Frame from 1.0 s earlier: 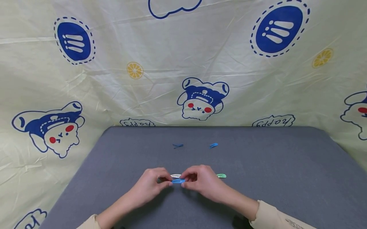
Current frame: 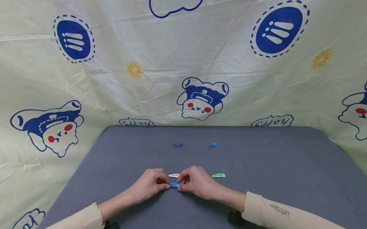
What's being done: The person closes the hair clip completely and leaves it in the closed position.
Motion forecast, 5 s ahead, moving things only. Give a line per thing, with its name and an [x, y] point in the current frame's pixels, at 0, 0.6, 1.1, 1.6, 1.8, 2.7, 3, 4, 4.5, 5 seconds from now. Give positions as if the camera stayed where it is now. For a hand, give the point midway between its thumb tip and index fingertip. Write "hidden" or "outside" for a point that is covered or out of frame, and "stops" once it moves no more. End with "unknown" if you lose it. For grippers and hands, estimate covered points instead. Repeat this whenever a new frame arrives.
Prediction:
left hand: [177, 185] [177, 185] [177, 185] [176, 185] [176, 185] [176, 183] [174, 173] [173, 151] [176, 145] [177, 145]
right hand: [184, 185] [184, 186] [185, 186] [185, 186] [185, 186] [186, 185] [188, 176] [190, 149] [188, 144] [188, 142]

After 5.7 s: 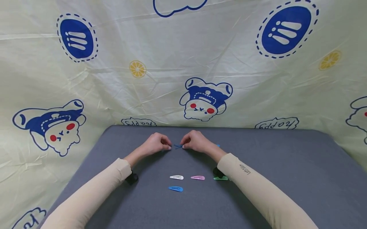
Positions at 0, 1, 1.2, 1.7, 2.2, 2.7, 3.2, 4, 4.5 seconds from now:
blue snap hair clip: [179, 146] [178, 146] [178, 146] [182, 147] [187, 150] [193, 154] [200, 162] [210, 175] [209, 182]
left hand: [178, 146] [178, 146] [179, 147] [179, 147] [183, 149] [188, 152] [196, 161] [199, 175] [203, 182]
right hand: [188, 145] [188, 146] [189, 146] [192, 147] [198, 151] [204, 155] [210, 164] [220, 176] [220, 181]

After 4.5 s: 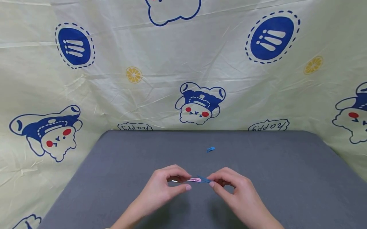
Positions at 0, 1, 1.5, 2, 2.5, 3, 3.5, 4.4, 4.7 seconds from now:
blue snap hair clip: [204, 180] [199, 185] [199, 188] [199, 188] [199, 188] [198, 188] [198, 188] [199, 184] [199, 183]
left hand: [198, 181] [204, 184] [202, 186] [201, 187] [201, 189] [201, 189] [201, 189] [202, 186] [202, 185]
right hand: [214, 180] [208, 186] [208, 186] [208, 185] [209, 187] [208, 188] [209, 188] [209, 183] [209, 183]

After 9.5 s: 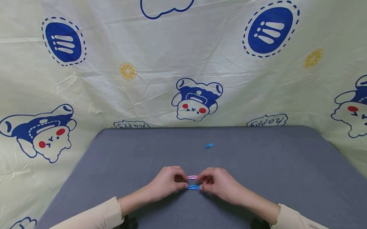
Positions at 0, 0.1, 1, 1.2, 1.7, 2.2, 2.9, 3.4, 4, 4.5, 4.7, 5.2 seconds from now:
blue snap hair clip: [209, 146] [209, 146] [209, 146] [209, 146] [209, 146] [208, 146] [208, 147] [207, 149] [205, 146] [204, 145] [203, 146] [201, 152]
left hand: [195, 183] [195, 180] [201, 152] [204, 150] [207, 146] [208, 146] [208, 147] [207, 147] [203, 144] [198, 144] [198, 145] [197, 152]
right hand: [204, 183] [205, 181] [216, 150] [217, 146] [216, 140] [216, 141] [216, 145] [217, 147] [215, 145] [214, 144] [212, 146] [212, 152]

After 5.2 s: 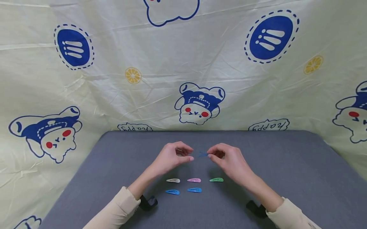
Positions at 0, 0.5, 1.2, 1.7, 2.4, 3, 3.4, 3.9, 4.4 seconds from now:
blue snap hair clip: [204, 154] [203, 165] [202, 175] [202, 179] [201, 180] [201, 179] [201, 179] stops
left hand: [199, 155] [199, 164] [201, 175] [204, 180] stops
right hand: [214, 155] [213, 165] [213, 177] [214, 180] stops

